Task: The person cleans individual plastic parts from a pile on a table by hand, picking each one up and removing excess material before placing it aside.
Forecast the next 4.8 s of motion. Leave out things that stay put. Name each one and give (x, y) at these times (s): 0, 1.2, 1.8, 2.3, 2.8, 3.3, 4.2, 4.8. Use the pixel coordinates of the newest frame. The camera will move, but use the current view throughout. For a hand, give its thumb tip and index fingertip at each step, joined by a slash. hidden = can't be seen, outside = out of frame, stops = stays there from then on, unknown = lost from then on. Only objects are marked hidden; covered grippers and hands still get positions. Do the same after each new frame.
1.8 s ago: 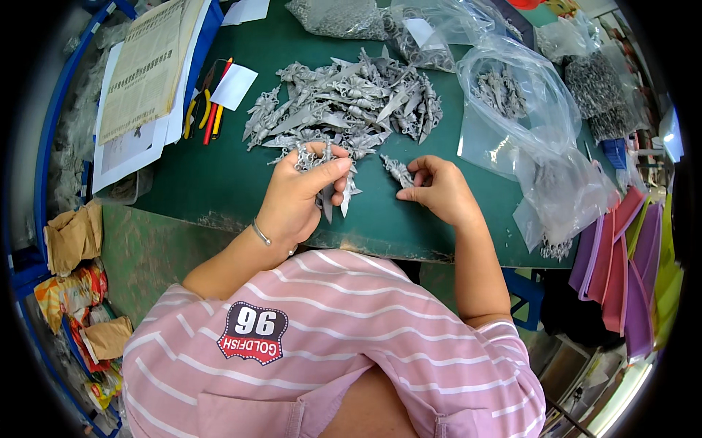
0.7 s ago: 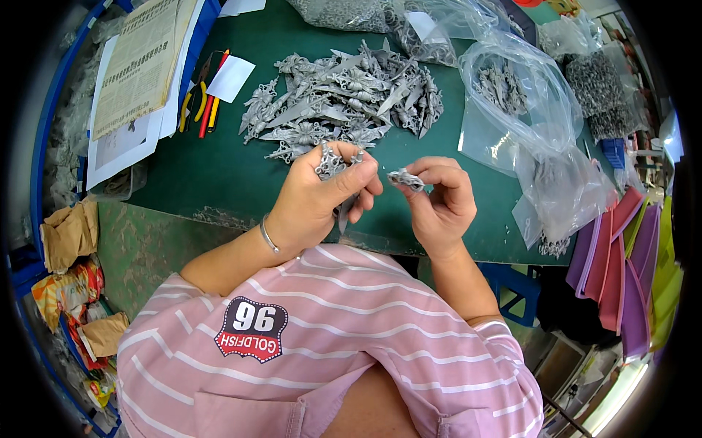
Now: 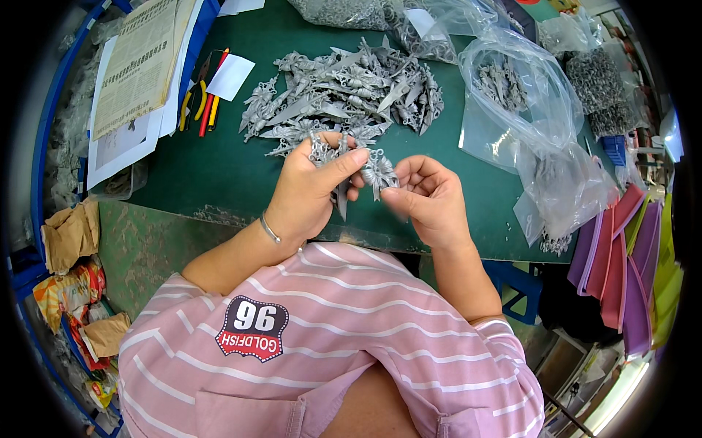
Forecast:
bunch of grey plastic parts: (331, 164) (307, 160) (325, 164) (333, 169) (337, 168) (329, 162) (440, 155) hidden
grey plastic sword-shaped part: hidden (367, 158) (424, 172) (383, 160) (350, 160) hidden hidden hidden
left hand: (362, 153)/(355, 145) (299, 133)/(307, 122) (334, 144)/(330, 133) (344, 144)/(342, 141) (322, 131)/(344, 132) (302, 122)/(333, 124) (370, 147)/(378, 114) (318, 134)/(328, 122)
right hand: (385, 189)/(395, 172) (388, 166)/(392, 151) (409, 171)/(422, 164) (398, 173)/(409, 164) (406, 164)/(408, 161) (363, 184)/(374, 161) (442, 131)/(439, 101) (393, 159)/(405, 148)

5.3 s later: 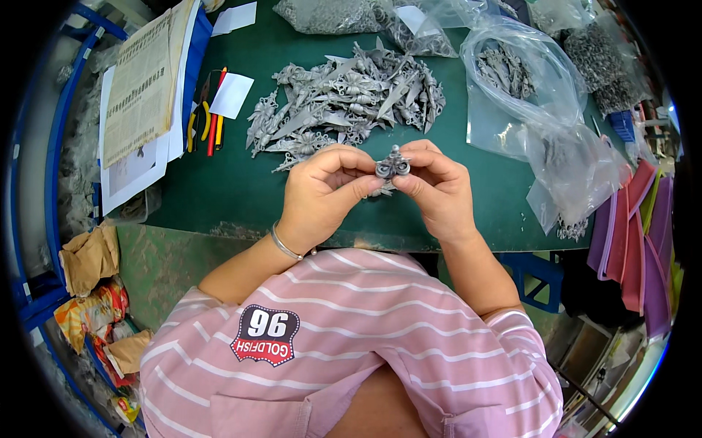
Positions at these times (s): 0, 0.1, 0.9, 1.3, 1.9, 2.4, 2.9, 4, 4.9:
grey plastic sword-shaped part: (393, 165) (393, 169) (394, 172) (397, 175) (388, 165) (392, 171) (381, 164) (486, 130) hidden
left hand: (377, 182)/(374, 166) (374, 183)/(374, 168) (380, 190)/(376, 161) (377, 184)/(376, 157) (373, 176)/(372, 149) (376, 188)/(383, 166) (368, 176)/(366, 153) (350, 161)/(356, 157) (320, 155)/(328, 150)
right hand: (397, 182)/(396, 160) (395, 184)/(397, 162) (403, 180)/(401, 164) (412, 179)/(415, 168) (404, 177)/(417, 149) (406, 179)/(405, 167) (407, 178)/(414, 146) (501, 103)/(491, 115) (607, 157)/(618, 155)

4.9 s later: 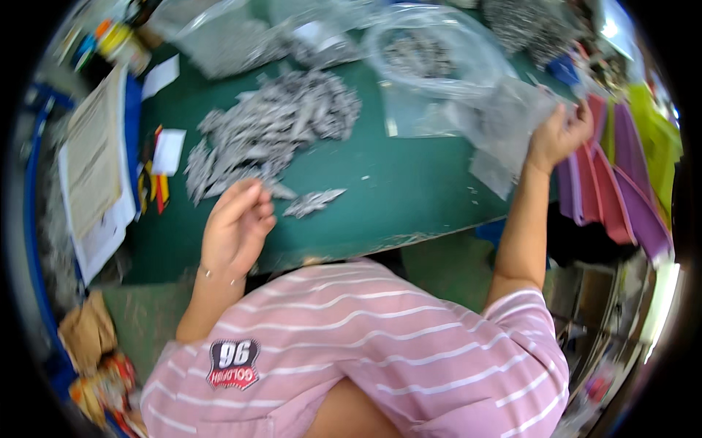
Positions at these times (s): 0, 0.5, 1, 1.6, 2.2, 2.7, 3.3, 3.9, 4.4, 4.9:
grey plastic sword-shaped part: (314, 203) (307, 203) (285, 201) (290, 200) (293, 203) (284, 195) (258, 204) (229, 210) (239, 204) (245, 212)
grey plastic sword-shaped part: hidden hidden hidden hidden hidden hidden hidden (292, 141) (297, 188) (310, 192)
left hand: (250, 189)/(256, 182) (272, 199)/(269, 191) (282, 194)/(291, 178) (296, 214)/(298, 194) (300, 216)/(301, 193) (276, 189)/(283, 174) (231, 175)/(279, 163) (246, 189)/(246, 177) (279, 195)/(276, 182) (293, 209)/(288, 195)
right hand: (548, 107)/(560, 101) (326, 209)/(320, 187) (318, 200)/(314, 178) (319, 210)/(318, 194) (325, 208)/(322, 193) (325, 198)/(317, 183) (308, 222)/(304, 208) (296, 138)/(292, 123) (303, 183)/(302, 151) (312, 205)/(313, 179)

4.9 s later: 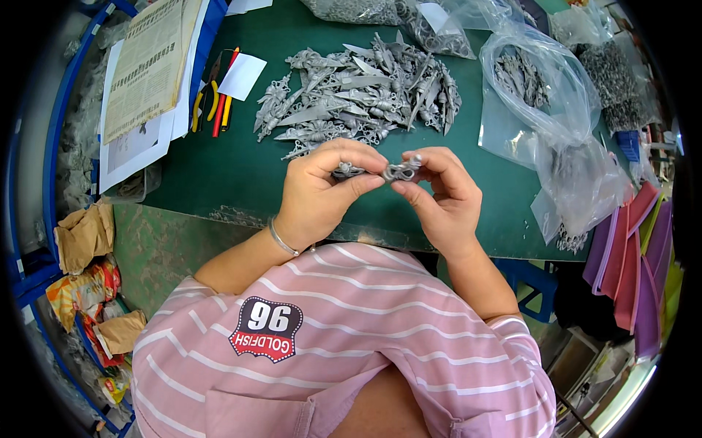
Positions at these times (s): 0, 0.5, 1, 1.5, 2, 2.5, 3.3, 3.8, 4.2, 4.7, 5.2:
grey plastic sword-shaped part: (401, 171) (387, 171) (381, 153) (395, 169) (388, 148) hidden hidden hidden hidden hidden hidden
grey plastic sword-shaped part: hidden hidden hidden hidden hidden (390, 109) (382, 167) (396, 168) (391, 165) (394, 152) (383, 155)
left hand: (378, 181)/(378, 165) (376, 164)/(376, 153) (357, 144)/(362, 142) (373, 164)/(378, 155) (345, 136)/(357, 132) (345, 152)/(351, 139) (367, 160)/(359, 139) (372, 170)/(363, 147) (372, 168)/(361, 148) (364, 153)/(356, 140) (350, 138)/(360, 136)
right hand: (397, 184)/(410, 159) (404, 170)/(404, 150) (396, 185)/(382, 178) (391, 189)/(386, 174) (422, 169)/(432, 163) (390, 116)/(394, 97) (402, 170)/(403, 151) (387, 186)/(395, 177) (389, 193)/(393, 183) (393, 181)/(393, 182) (388, 184)/(406, 175)

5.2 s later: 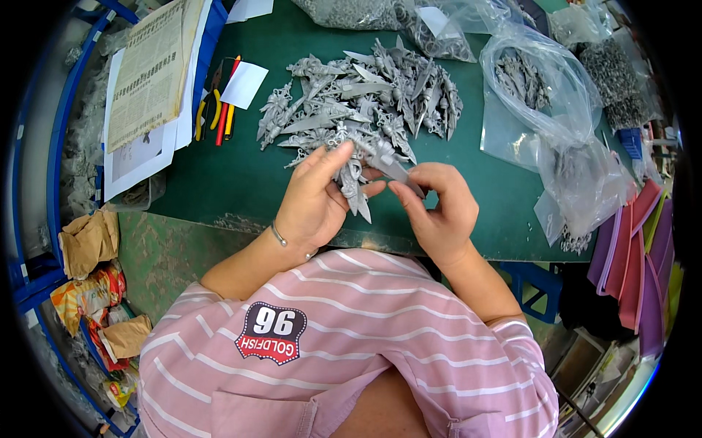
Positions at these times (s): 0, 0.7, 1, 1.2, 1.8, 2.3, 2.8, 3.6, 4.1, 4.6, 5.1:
grey plastic sword-shaped part: (351, 178) (339, 171) (346, 171) (345, 170) (346, 171) (353, 181) (351, 182) (425, 178) hidden hidden hidden
grey plastic sword-shaped part: hidden (396, 141) (388, 152) (389, 158) (389, 163) (406, 201) (384, 161) hidden hidden hidden hidden
grey plastic sword-shaped part: hidden hidden hidden hidden hidden hidden hidden hidden hidden (408, 139) (400, 168)
left hand: (353, 145)/(362, 143) (359, 162)/(353, 147) (372, 167)/(363, 146) (373, 173)/(363, 148) (374, 177)/(363, 151) (381, 195)/(370, 165) (332, 139)/(366, 142) (363, 153)/(402, 144) (299, 137)/(327, 122) (375, 173)/(372, 141) (382, 185)/(382, 163)
right hand: (391, 190)/(409, 182) (402, 171)/(414, 168) (395, 189)/(402, 184) (393, 195)/(399, 188) (388, 209)/(397, 203) (394, 200)/(397, 197) (406, 187)/(423, 190) (430, 154)/(419, 139) (533, 80)/(527, 81) (416, 154)/(419, 143) (407, 181)/(409, 167)

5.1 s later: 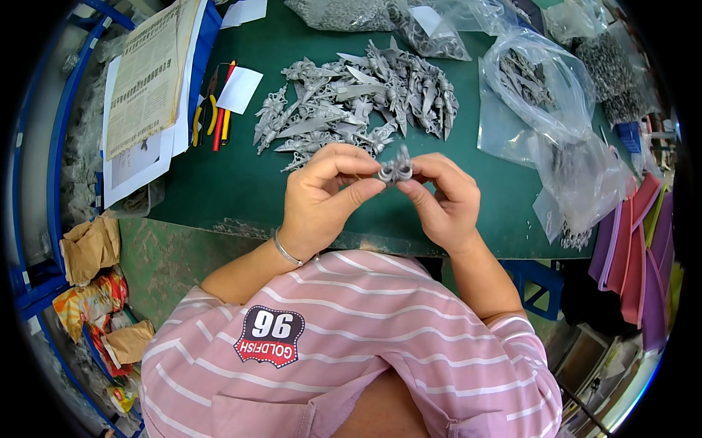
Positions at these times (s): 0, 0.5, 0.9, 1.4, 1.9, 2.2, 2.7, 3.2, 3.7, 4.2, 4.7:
grey plastic sword-shaped part: (395, 170) (378, 166) (340, 174) (315, 168) (338, 167) (338, 164) (336, 166) (342, 182) (333, 173) (300, 183) (296, 176)
grey plastic sword-shaped part: hidden hidden hidden (396, 167) (388, 172) (396, 171) (404, 164) (401, 180) (387, 179) (303, 185) (295, 173)
grey plastic sword-shaped part: hidden hidden hidden hidden hidden hidden hidden hidden hidden (344, 119) (379, 138)
left hand: (377, 187)/(376, 165) (360, 166)/(358, 152) (325, 143)/(353, 146) (348, 165)/(350, 155) (373, 170)/(372, 161) (365, 165)/(368, 156) (369, 171)/(370, 162) (382, 194)/(382, 174) (357, 158)/(362, 159) (318, 163)/(321, 161) (317, 159)/(319, 159)
right hand: (402, 182)/(404, 168) (398, 187)/(388, 180) (387, 188)/(377, 174) (407, 185)/(418, 168) (389, 195)/(391, 176) (406, 180)/(399, 178) (414, 180)/(405, 168) (402, 186)/(400, 173) (414, 181)/(388, 173) (361, 128)/(358, 113) (405, 141)/(402, 134)

